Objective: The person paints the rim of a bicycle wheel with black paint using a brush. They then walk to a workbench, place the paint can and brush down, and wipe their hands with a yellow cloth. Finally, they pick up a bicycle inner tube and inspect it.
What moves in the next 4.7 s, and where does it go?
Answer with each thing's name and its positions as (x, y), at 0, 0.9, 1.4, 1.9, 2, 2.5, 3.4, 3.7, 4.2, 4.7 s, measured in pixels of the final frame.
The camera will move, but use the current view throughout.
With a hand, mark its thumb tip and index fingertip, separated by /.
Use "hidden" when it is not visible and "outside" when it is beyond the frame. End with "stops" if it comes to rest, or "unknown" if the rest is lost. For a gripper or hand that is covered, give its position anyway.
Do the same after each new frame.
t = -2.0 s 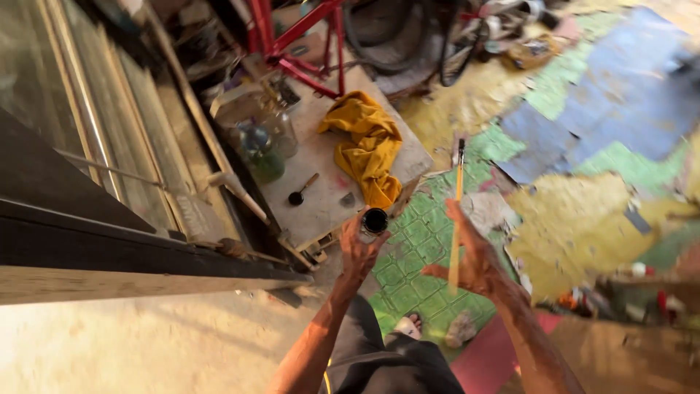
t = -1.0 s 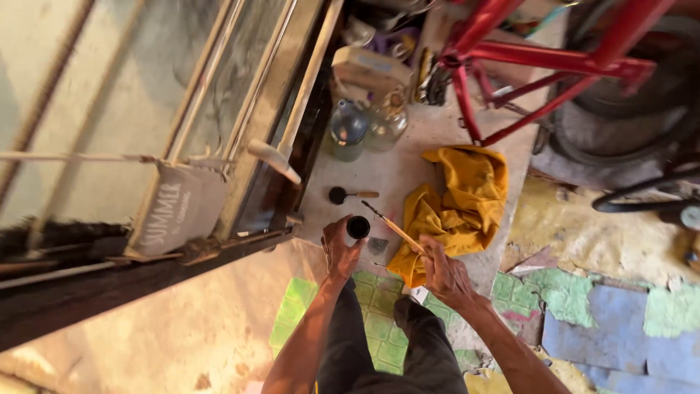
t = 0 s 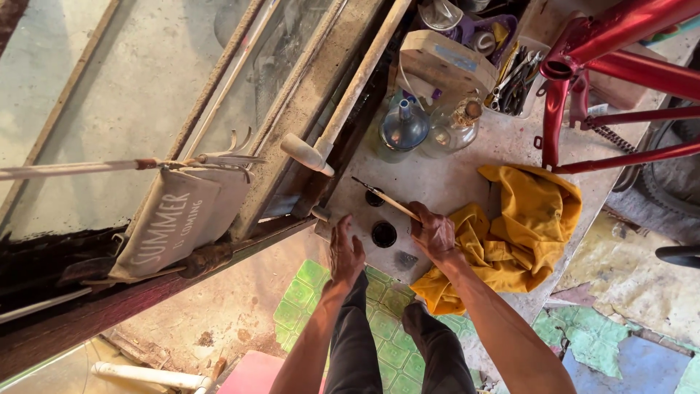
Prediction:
long yellow-handled paintbrush: (392, 201) (400, 219) (403, 222) (403, 228) (416, 229) (449, 246) (461, 253) (471, 256) (500, 260) (507, 221)
round paint can lid: (374, 198) (372, 210) (375, 217) (371, 220) (361, 220) (388, 232) (389, 232) (393, 228) stops
small wooden-handled screwdriver: hidden hidden hidden hidden hidden (427, 240) (437, 245) (447, 248) (475, 249) (491, 206)
left hand: (355, 237)/(348, 214) (352, 208)/(369, 200) (359, 214)/(373, 208) (364, 223)/(364, 210) (363, 228)/(356, 212) (390, 245)/(388, 223) (390, 237)/(384, 218) (392, 195)/(387, 183) (417, 205)/(406, 186) (425, 206)/(413, 191)
right hand: (415, 215)/(410, 202) (417, 234)/(414, 223) (417, 237)/(417, 229) (420, 246)/(419, 238) (427, 250)/(426, 241) (452, 267)/(455, 258) (462, 274)/(464, 262) (470, 276)/(472, 263) (489, 278)/(492, 268) (501, 236)/(504, 231)

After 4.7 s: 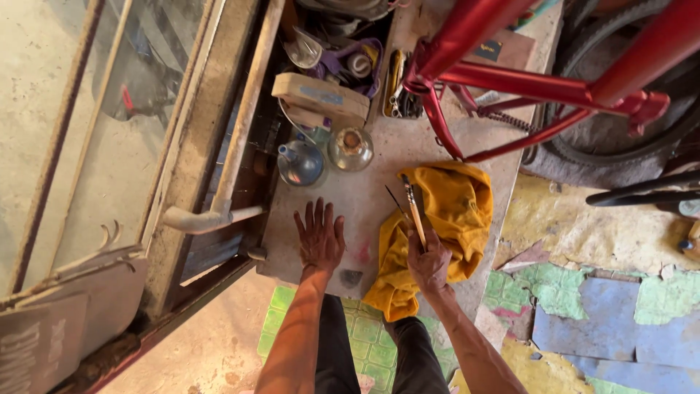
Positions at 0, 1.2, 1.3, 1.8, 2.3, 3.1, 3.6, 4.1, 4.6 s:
long yellow-handled paintbrush: (416, 216) (406, 216) (395, 234) (387, 257) (462, 324) outside outside outside outside
small wooden-handled screwdriver: (398, 205) (383, 155) (383, 155) (383, 155) (383, 155) (383, 155) hidden hidden hidden
left hand: (341, 218)/(329, 205) (314, 205)/(312, 199) (293, 198)/(305, 196) (262, 211)/(311, 200) (429, 264)/(441, 260) outside outside outside outside
right hand: (413, 232)/(416, 225) (390, 239)/(391, 235) (384, 258)/(386, 250) (387, 294)/(377, 295) (461, 339)/(442, 326) outside outside outside outside

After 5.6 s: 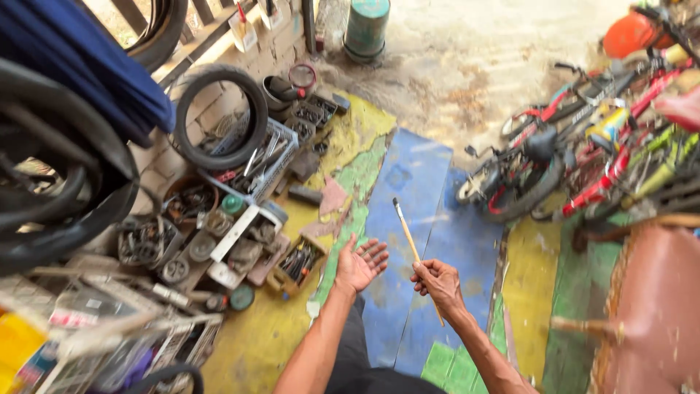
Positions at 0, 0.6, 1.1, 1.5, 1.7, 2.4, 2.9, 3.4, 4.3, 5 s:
long yellow-handled paintbrush: (417, 258) (384, 195) (376, 180) (384, 137) (375, 119) (352, 141) (346, 146) (344, 155) (332, 168) (326, 170)
left hand: (354, 221)/(381, 229) (355, 166)/(373, 176) (330, 164)/(346, 170) (346, 125)/(359, 131) (345, 113)/(356, 121) (337, 132)/(347, 141) (330, 145)/(340, 151) (331, 149)/(338, 153) (322, 168)/(328, 173) (313, 179)/(312, 180)
right hand: (416, 263)/(415, 269) (384, 196)/(383, 205) (374, 178)/(376, 188) (383, 136)/(385, 145) (375, 117)/(376, 127) (353, 138)/(354, 149) (345, 143)/(346, 153) (343, 152)/(344, 161) (330, 166)/(334, 172) (327, 171)/(329, 174)

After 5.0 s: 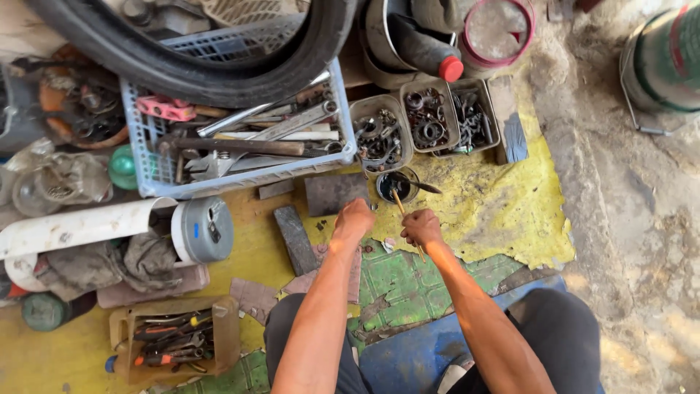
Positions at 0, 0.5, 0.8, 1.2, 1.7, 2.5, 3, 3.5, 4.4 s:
long yellow-handled paintbrush: (405, 216) (406, 217) (404, 223) (395, 216) (400, 216) (400, 221) (396, 226) (386, 217) (350, 188)
dark brush with red-tipped handle: (422, 186) (422, 186) (422, 186) (422, 186) (422, 186) (404, 198) (404, 201) (402, 203) (394, 195)
left hand: (367, 217)/(365, 213) (383, 222)/(380, 214) (386, 222)/(384, 218) (379, 222)/(378, 219) (380, 220)/(378, 211) (378, 223)/(376, 218) (384, 224)/(378, 220) (381, 213)/(369, 217) (312, 170)/(318, 182)
right hand: (403, 218)/(402, 225) (403, 215)/(407, 226) (400, 212)/(399, 222) (395, 212)/(394, 222) (398, 213)/(401, 227) (392, 211)/(396, 223) (389, 214)/(393, 229) (390, 201)/(379, 207) (398, 206)/(391, 205)

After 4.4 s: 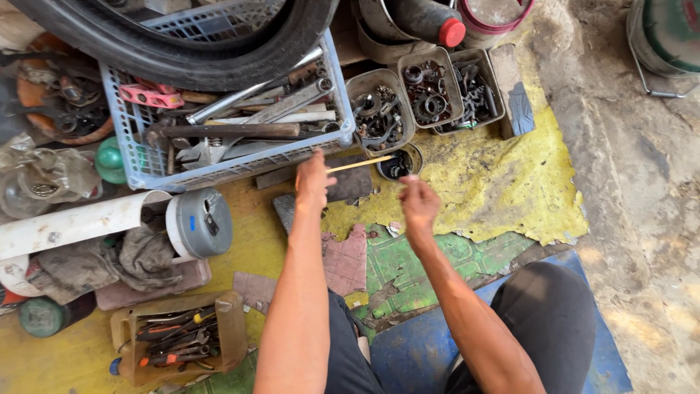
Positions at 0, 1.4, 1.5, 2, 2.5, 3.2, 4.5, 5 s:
dark brush with red-tipped handle: (404, 172) hidden hidden hidden hidden (409, 188) (434, 173) (438, 173)
left hand: (317, 150)/(323, 163) (384, 155)/(403, 170) (383, 154)/(408, 163) (410, 158)/(443, 168) (370, 127)/(437, 120) (357, 136)/(392, 140) (368, 144)/(394, 152) (373, 145)/(394, 154)
right hand: (409, 181)/(401, 182) (430, 182)/(417, 168) (424, 182)/(419, 164) (440, 167)/(437, 163) (422, 188)/(431, 161) (419, 205)/(423, 181) (461, 180)/(461, 178) (463, 181)/(462, 178)

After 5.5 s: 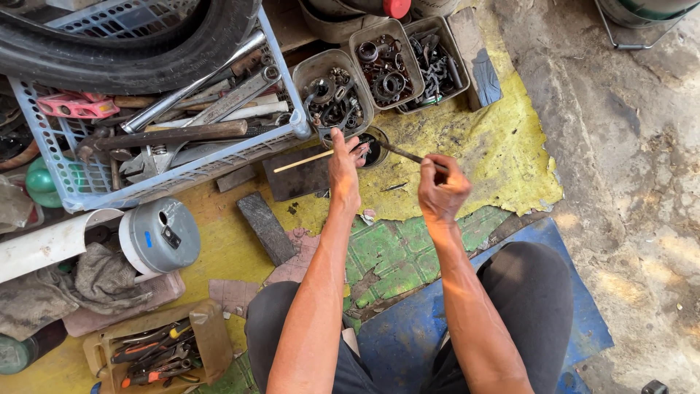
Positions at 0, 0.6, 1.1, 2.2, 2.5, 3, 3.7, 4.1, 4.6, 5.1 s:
dark brush with red-tipped handle: (402, 153) (377, 171) stops
left hand: (334, 137)/(358, 143) (375, 152)/(374, 148) (363, 125)/(411, 145) (364, 124)/(417, 125) (377, 135)/(408, 113) (388, 137)/(431, 126) (330, 126)/(397, 94) (332, 129)/(400, 99) (385, 121)/(414, 114) (467, 176)/(441, 135)
right hand: (428, 159)/(428, 157) (390, 157)/(383, 148) (410, 147)/(408, 146) (443, 140)/(425, 138) (424, 141)/(419, 141) (430, 138)/(426, 133) (387, 198)/(410, 185) (395, 189)/(417, 166) (487, 169)/(452, 150) (494, 166)/(457, 144)

